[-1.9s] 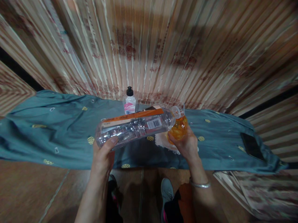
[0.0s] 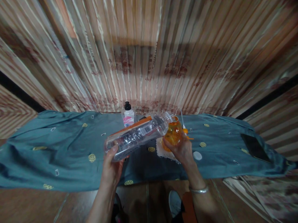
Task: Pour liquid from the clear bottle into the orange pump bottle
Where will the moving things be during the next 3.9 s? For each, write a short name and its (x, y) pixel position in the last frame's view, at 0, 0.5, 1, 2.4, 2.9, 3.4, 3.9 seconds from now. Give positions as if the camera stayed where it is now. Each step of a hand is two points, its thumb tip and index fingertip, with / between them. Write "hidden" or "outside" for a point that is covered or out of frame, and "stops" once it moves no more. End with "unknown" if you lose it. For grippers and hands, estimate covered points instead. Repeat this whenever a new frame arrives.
left hand: (121, 144)/(118, 138) (122, 144)/(118, 137) (126, 145)/(121, 139) (127, 145)/(122, 136) (127, 145)/(121, 135) (126, 145)/(119, 134) (125, 147)/(118, 135)

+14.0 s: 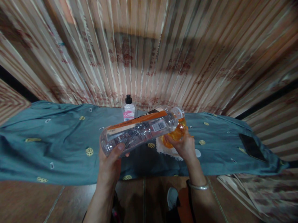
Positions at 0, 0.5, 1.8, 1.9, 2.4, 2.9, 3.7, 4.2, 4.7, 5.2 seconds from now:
left hand: (126, 141)/(113, 128) (126, 141)/(112, 128) (125, 141)/(115, 129) (125, 142)/(115, 129) (124, 142)/(112, 128) (124, 141)/(113, 128) (124, 140)/(114, 129) (125, 138)/(117, 127) (125, 135)/(118, 123) (124, 137)/(116, 124)

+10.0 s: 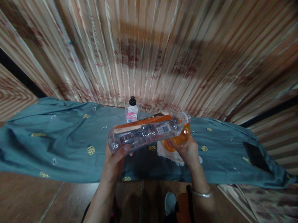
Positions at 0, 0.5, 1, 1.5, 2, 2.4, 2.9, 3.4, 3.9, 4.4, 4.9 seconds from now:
left hand: (129, 143)/(121, 126) (129, 143)/(119, 125) (130, 143)/(119, 124) (129, 144)/(120, 125) (129, 145)/(119, 125) (129, 145)/(118, 126) (129, 145)/(118, 125) (128, 145)/(118, 125) (126, 146)/(115, 128) (125, 147)/(113, 127) (125, 147)/(113, 128)

